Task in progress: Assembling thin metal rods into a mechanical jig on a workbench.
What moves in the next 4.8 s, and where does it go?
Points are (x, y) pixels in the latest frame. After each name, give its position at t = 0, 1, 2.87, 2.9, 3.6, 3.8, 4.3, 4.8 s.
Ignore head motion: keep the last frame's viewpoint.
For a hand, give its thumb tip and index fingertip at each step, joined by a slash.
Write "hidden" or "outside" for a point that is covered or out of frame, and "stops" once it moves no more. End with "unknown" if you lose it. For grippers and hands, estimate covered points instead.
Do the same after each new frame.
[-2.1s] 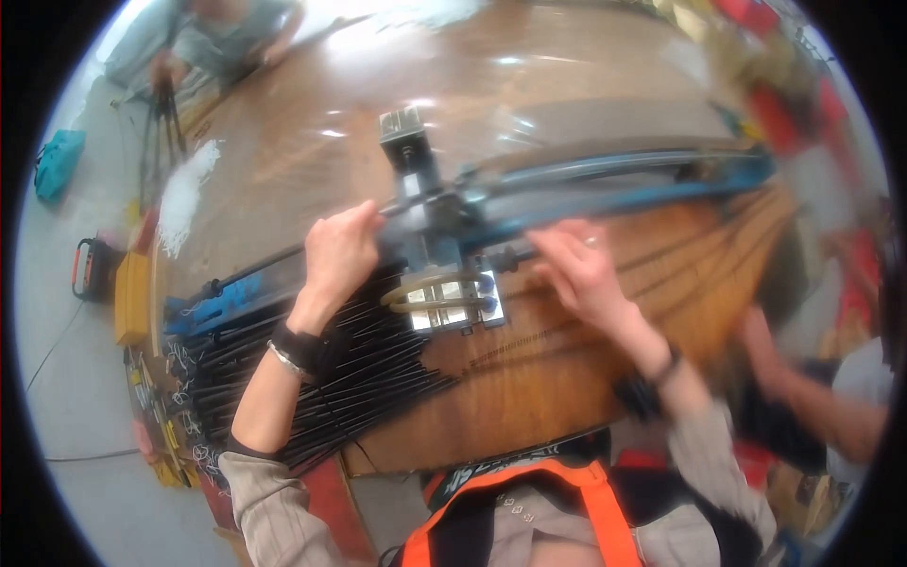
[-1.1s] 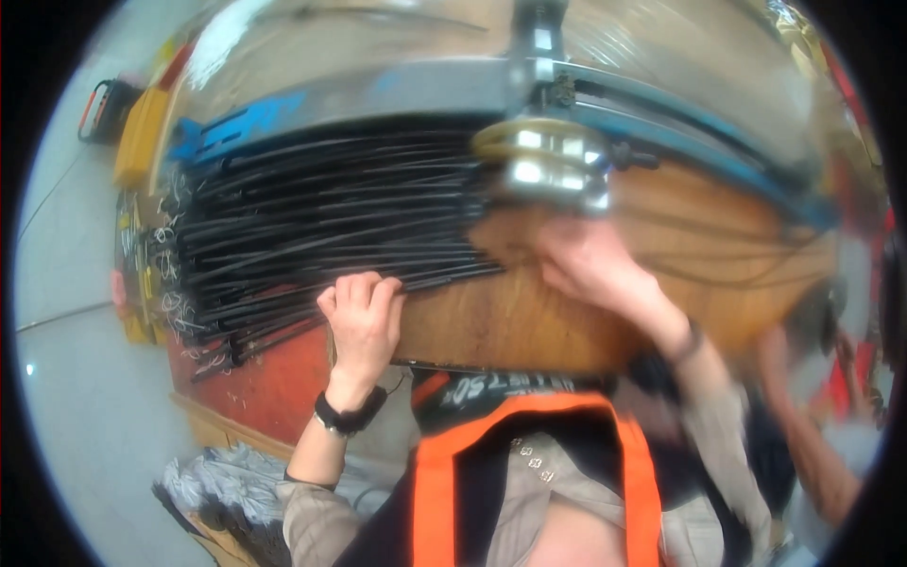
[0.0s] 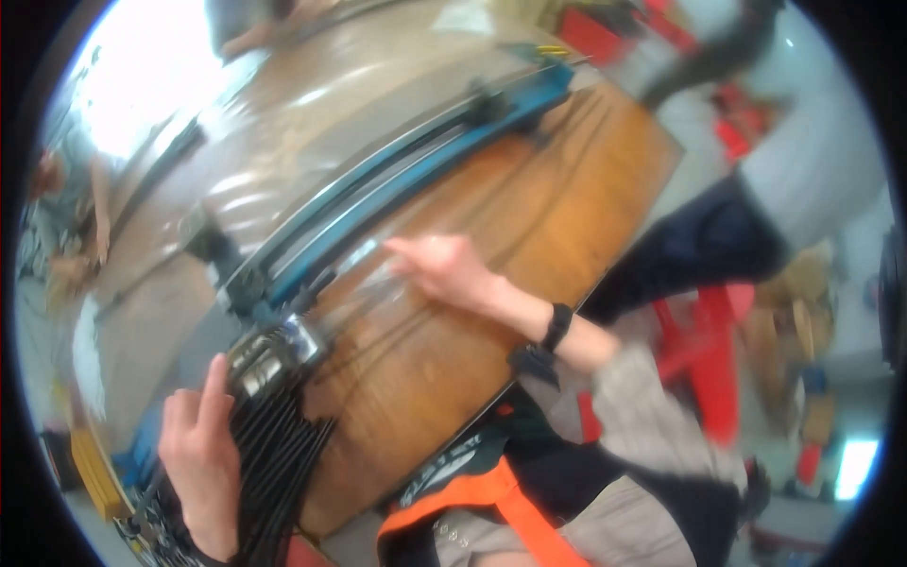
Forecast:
black umbrella shaft: (191, 411) (210, 348) hidden hidden hidden hidden hidden hidden
long thin metal spring: (453, 234) (476, 185) hidden hidden hidden hidden hidden hidden
left hand: (238, 412)/(246, 356) (232, 342)/(245, 292) (422, 400)/(413, 371) (435, 386)/(423, 353) (457, 385)/(460, 353) (455, 391)/(468, 370) (448, 394)/(466, 388) (451, 386)/(468, 381)
right hand: (391, 295)/(370, 259) (380, 255)/(367, 226) (381, 270)/(382, 287) (381, 271)/(381, 288) (360, 255)/(349, 282) (363, 253)/(352, 281) (369, 255)/(361, 282) (369, 258)/(360, 286)

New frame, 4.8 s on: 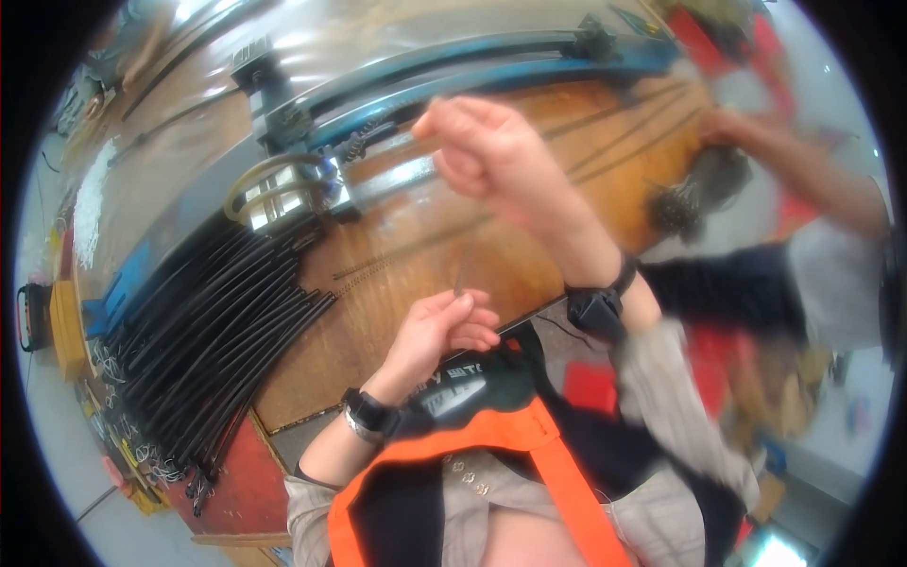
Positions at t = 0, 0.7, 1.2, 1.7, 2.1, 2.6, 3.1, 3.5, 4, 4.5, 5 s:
black umbrella shaft: hidden hidden hidden (165, 330) hidden (96, 341) (104, 323) (107, 297) (159, 210) (170, 200) (176, 191)
long thin metal spring: hidden hidden hidden hidden hidden (167, 47) (189, 53) (332, 49) (440, 68) hidden hidden
left hand: (464, 294)/(482, 295) (341, 454)/(339, 451) (363, 437)/(363, 422) (216, 298)/(205, 260) unknown
right hand: (439, 107)/(415, 137) (428, 133)/(418, 153) (436, 143)/(428, 162) (480, 151)/(462, 152) (443, 89)/(436, 77) (250, 119)/(252, 115) (272, 129)/(274, 130) (504, 37)/(488, 34) (567, 37)/(567, 36) (550, 49)/(540, 35) (454, 130)/(439, 113)

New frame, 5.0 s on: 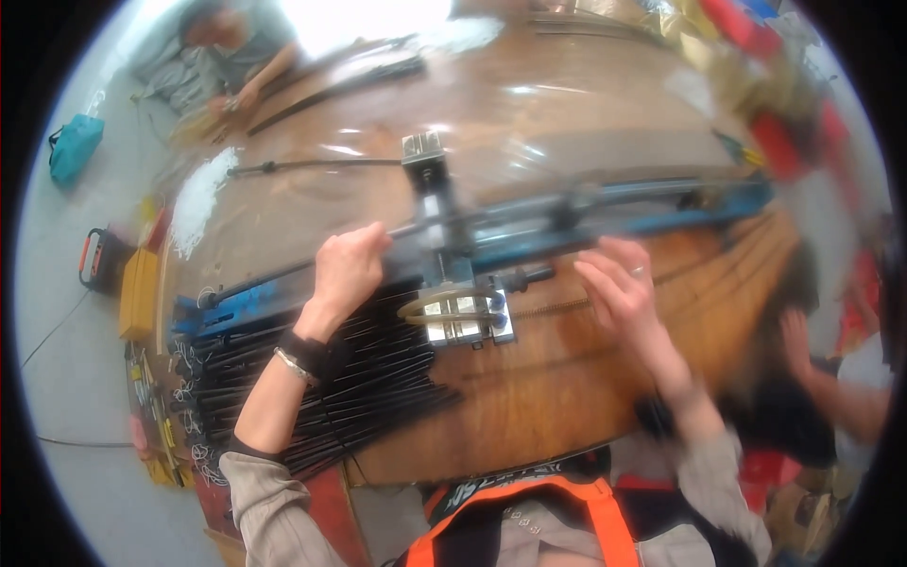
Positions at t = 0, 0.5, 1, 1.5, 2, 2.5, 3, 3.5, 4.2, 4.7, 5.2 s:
black umbrella shaft: (326, 255) (333, 246) (339, 251) (322, 258) (310, 233) (286, 174) stops
black umbrella shaft: hidden hidden hidden hidden hidden hidden hidden (339, 453) (383, 300) (328, 325) (313, 372)
long thin metal spring: hidden hidden hidden (619, 341) (619, 341) (613, 325) (615, 334) (595, 336) (639, 271) (581, 273) hidden
left hand: (385, 236)/(377, 242) (390, 229)/(376, 237) (391, 242)/(378, 249) (381, 237)/(374, 246) (365, 221)/(361, 223) (364, 358)/(355, 359) (358, 370)/(354, 362) (406, 427)/(417, 407) (396, 310)/(433, 277) (348, 327)/(365, 288) (339, 370)/(352, 338)
right hand: (589, 275)/(582, 260) (620, 192)/(612, 187) (610, 217)/(602, 196) (551, 278)/(547, 253) (537, 335)/(534, 317) (495, 374)/(476, 364) (472, 402)/(469, 392) (476, 397)/(455, 383) (553, 271)/(578, 230) (529, 298)/(544, 248) (492, 315)/(498, 302)

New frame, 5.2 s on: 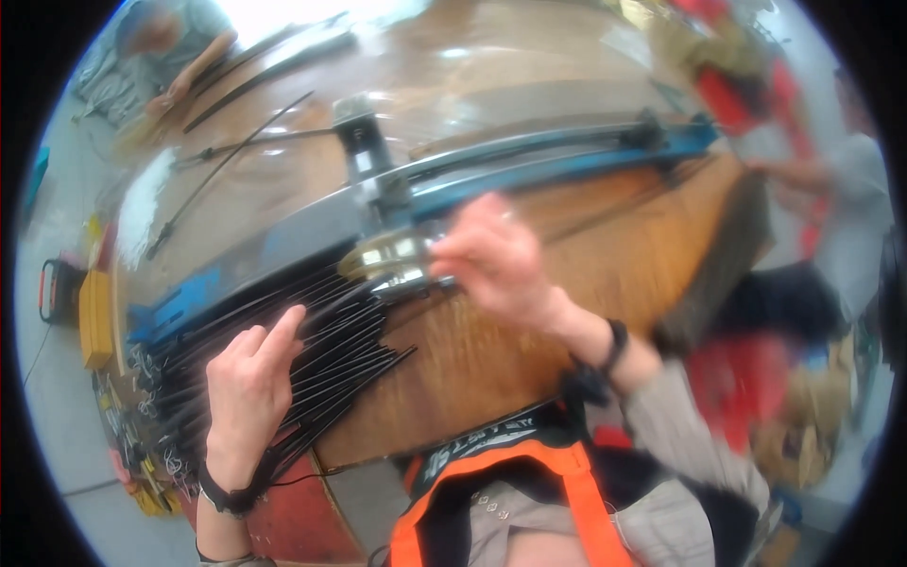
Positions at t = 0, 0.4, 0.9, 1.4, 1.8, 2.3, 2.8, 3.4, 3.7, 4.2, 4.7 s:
black umbrella shaft: (262, 347) (291, 356) (306, 343) (138, 326) (178, 344) (190, 337) (176, 327) (258, 234) (256, 237) (266, 240) (274, 235)
long thin metal spring: hidden hidden hidden (453, 29) (381, 62) (362, 77) hidden hidden hidden hidden hidden
left hand: (288, 342)/(296, 305) (329, 350)/(336, 321) (311, 337)/(330, 298) (135, 323)/(125, 293) (177, 337)/(169, 314) (192, 323)/(185, 302) (185, 315)/(180, 294) (330, 204)/(320, 205) (339, 191)/(327, 198) (331, 202)/(320, 210) (330, 206)/(320, 214)
right hand: (437, 259)/(441, 244) (451, 275)/(461, 268) (483, 272)/(476, 256) (376, 156)/(370, 151) (333, 161)/(333, 163) (325, 158)/(326, 156) (445, 149)/(441, 150) (606, 131)/(609, 131) (602, 130)/(605, 129) (555, 176)/(560, 173) (489, 237)/(489, 217)

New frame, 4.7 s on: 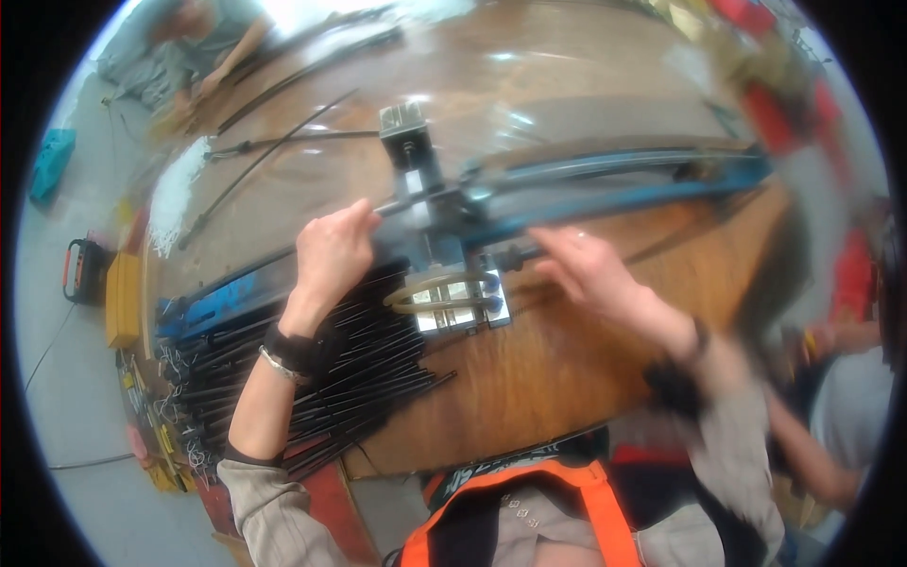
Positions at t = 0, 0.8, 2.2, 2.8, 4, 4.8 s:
black umbrella shaft: (312, 241) (273, 200) stops
black umbrella shaft: hidden hidden (316, 261) (314, 295) (218, 329) (314, 231)
long thin metal spring: (638, 252) (625, 264) (669, 218) (655, 224) hidden hidden
left hand: (373, 216)/(362, 224) (377, 372)/(365, 355) (409, 275)/(464, 234) (379, 295)/(414, 261) (215, 327)/(211, 319) (398, 207)/(383, 212)
right hand: (539, 264)/(541, 243) (520, 333)/(503, 314) (580, 216)/(595, 180) (546, 271)/(555, 234) (474, 160)/(470, 170) (658, 154)/(659, 151)

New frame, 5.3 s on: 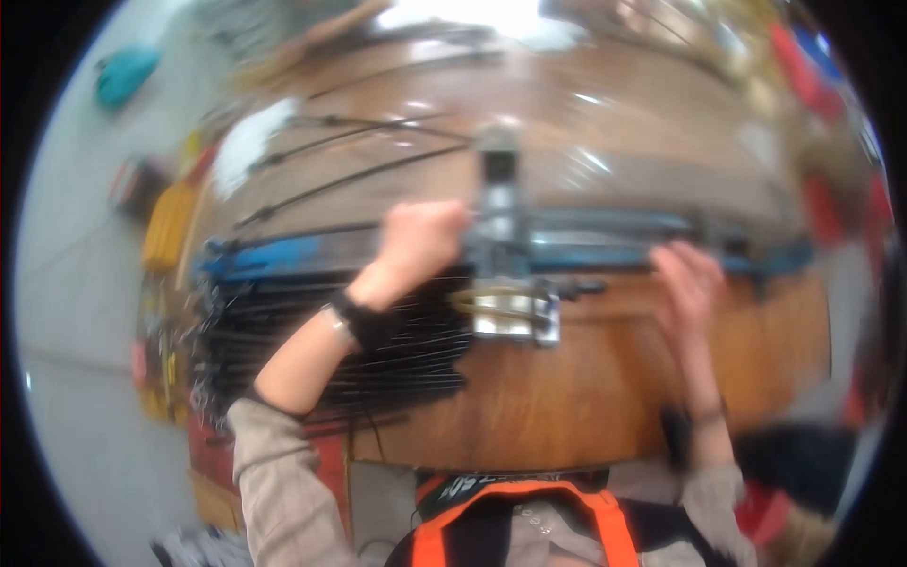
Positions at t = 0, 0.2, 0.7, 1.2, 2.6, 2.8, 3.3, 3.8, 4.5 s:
black umbrella shaft: (383, 227) (375, 224) (380, 221) (356, 171) stops
black umbrella shaft: hidden hidden hidden hidden (388, 432) (386, 434) (358, 427) stops
long thin metal spring: hidden (696, 311) (696, 311) (681, 326) (633, 369) (629, 366) (593, 374) (602, 378) (612, 379)
left hand: (463, 218)/(453, 223) (456, 217)/(447, 221) (464, 218)/(460, 218) (386, 379)/(376, 366) (444, 418)/(444, 406) (448, 422)/(447, 408) (399, 413)/(401, 403) (400, 417)/(399, 401) (411, 419)/(423, 395)
right hand: (662, 273)/(661, 252) (624, 298)/(623, 280) (588, 304)/(588, 289) (587, 327)/(584, 321) (504, 397)/(512, 391) (501, 404)/(509, 396) (477, 404)/(480, 394) (487, 389)/(480, 377) (485, 407)/(482, 395)

